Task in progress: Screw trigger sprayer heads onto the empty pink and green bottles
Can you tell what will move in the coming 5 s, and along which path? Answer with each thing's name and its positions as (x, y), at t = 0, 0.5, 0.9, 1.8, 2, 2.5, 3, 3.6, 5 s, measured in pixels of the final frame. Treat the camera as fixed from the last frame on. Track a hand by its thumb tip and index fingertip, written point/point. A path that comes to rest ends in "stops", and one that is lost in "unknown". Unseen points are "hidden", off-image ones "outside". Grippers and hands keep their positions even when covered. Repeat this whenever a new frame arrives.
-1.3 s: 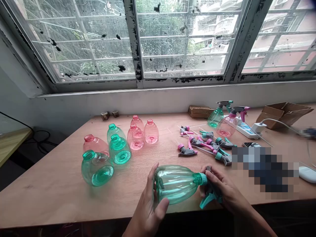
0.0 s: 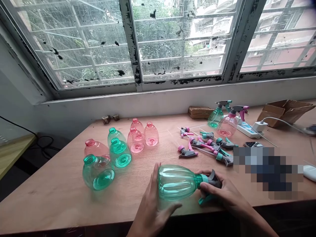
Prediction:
green ribbed bottle: (177, 182) (178, 179) (179, 179) (178, 181) (178, 181) (178, 181) (180, 180) (162, 164) (155, 158)
teal and grey trigger sprayer: (211, 184) (212, 184) (212, 183) (212, 184) (212, 184) (212, 183) (212, 182) (208, 162) (201, 159)
left hand: (178, 202)/(156, 164) (176, 199)/(156, 163) (174, 197)/(157, 165) (175, 198)/(158, 164) (178, 201)/(160, 164) (178, 200)/(160, 165) (177, 200)/(158, 164) (159, 183)/(139, 144) (154, 174)/(133, 139)
right hand: (200, 183)/(196, 175) (199, 184)/(196, 176) (199, 182)/(198, 176) (199, 184)/(197, 178) (199, 185)/(197, 179) (199, 183)/(197, 177) (200, 180)/(197, 175) (192, 164)/(190, 156) (184, 160)/(183, 151)

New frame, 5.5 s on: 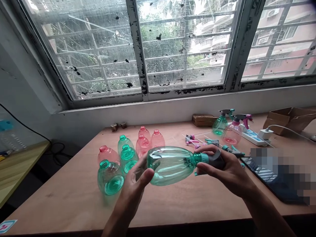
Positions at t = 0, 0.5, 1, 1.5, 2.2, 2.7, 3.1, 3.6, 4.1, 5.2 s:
teal and grey trigger sprayer: (212, 160) (215, 159) (214, 161) (214, 160) (213, 161) (212, 162) (211, 163) (208, 163) (206, 164) (208, 163)
left hand: (152, 167)/(155, 149) (164, 179)/(154, 146) (166, 182)/(150, 145) (166, 181)/(150, 146) (168, 184)/(148, 145) (167, 179)/(151, 145) (167, 180)/(149, 145) (167, 180)/(151, 146) (165, 179)/(147, 144) (163, 181)/(148, 145)
right hand: (197, 164)/(196, 154) (200, 165)/(197, 156) (199, 165)/(196, 156) (199, 165)/(196, 155) (198, 167)/(195, 157) (198, 168)/(195, 158) (196, 168)/(194, 158) (195, 167)/(192, 159) stops

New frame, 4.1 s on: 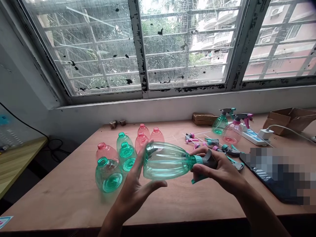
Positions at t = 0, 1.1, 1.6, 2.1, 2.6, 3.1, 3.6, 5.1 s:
green ribbed bottle: (167, 161) (168, 160) (166, 166) (157, 173) (148, 156) (217, 115) (214, 127) (208, 124)
teal and grey trigger sprayer: (206, 163) (209, 162) (207, 164) (200, 166) (191, 150) (228, 99) (220, 112) (213, 111)
left hand: (164, 177)/(146, 141) (162, 179)/(147, 143) (166, 197)/(146, 143) (148, 176)/(142, 150) (143, 155)/(138, 138) (169, 177)/(159, 147) (165, 181)/(157, 148) (115, 149)/(112, 147)
right hand: (192, 166)/(190, 158) (194, 163)/(192, 159) (192, 165)/(191, 160) (187, 164)/(186, 165) (194, 150)/(188, 147) (226, 101)/(225, 99) (219, 113)/(221, 110) (179, 130)/(179, 123)

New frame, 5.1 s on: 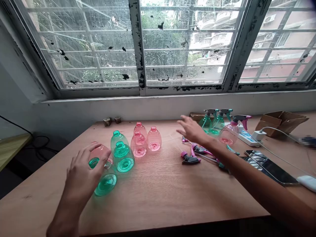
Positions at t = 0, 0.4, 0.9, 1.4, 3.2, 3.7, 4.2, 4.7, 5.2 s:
green ribbed bottle: (102, 176) (113, 179) (168, 176) (184, 181) (162, 190) (150, 197) (147, 193) (167, 192) (165, 201)
pink and grey trigger sprayer: (227, 158) (227, 158) (227, 158) (227, 158) hidden hidden (277, 204) (239, 185) (232, 188)
left hand: (109, 150)/(105, 147) (121, 166)/(115, 159) (178, 183)/(166, 151) (193, 199)/(183, 159) (159, 207)/(166, 166) (145, 214)/(154, 171) (144, 213)/(150, 168) (170, 222)/(155, 164) outside/(130, 154)
right hand: (177, 130)/(177, 123) (180, 167)/(176, 154) (191, 173)/(185, 158) (232, 169)/(226, 163) unknown

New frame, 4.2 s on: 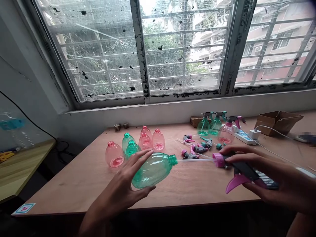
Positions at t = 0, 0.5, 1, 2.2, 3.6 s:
green ribbed bottle: (153, 170) (165, 166) (163, 167) (169, 164) (144, 144)
pink and grey trigger sprayer: (236, 169) (211, 157) (208, 161) (214, 158) (232, 141)
left hand: (151, 184)/(154, 152) (167, 184)/(157, 147) (166, 190)/(141, 140) (162, 189)/(142, 144) (145, 152)/(130, 135)
right hand: (232, 177)/(225, 159) (201, 159)/(202, 140) (195, 172)/(191, 155) (197, 167)/(196, 155) (217, 139)/(216, 136)

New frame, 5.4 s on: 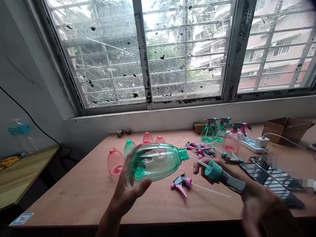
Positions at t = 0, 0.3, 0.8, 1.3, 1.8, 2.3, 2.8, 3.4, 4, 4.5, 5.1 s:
green ribbed bottle: (157, 163) (162, 169) (162, 170) (164, 166) (166, 165) (164, 169) (165, 171) (165, 173) (167, 173) (171, 176) (169, 177)
teal and grey trigger sprayer: (223, 176) (209, 169) (204, 169) (206, 168) (208, 167) (205, 168) (206, 171) (207, 173) (211, 174) (219, 174) (218, 177)
left hand: (150, 175)/(141, 144) (155, 189)/(143, 149) (158, 190)/(144, 150) (158, 183)/(142, 148) (163, 189)/(139, 146) (164, 196)/(139, 148) (163, 193)/(140, 148) (162, 197)/(147, 149) (166, 188)/(149, 147) (173, 200)/(147, 147) (175, 207)/(146, 147)
right hand: (218, 212)/(198, 164) (200, 177)/(192, 160) (200, 169)/(189, 159) (190, 174)/(188, 162) (191, 173)/(189, 164) (188, 176)/(186, 164) (187, 173)/(188, 170) (191, 176)/(191, 172) (192, 178)/(191, 173) (198, 178)/(198, 173) (197, 184)/(197, 173)

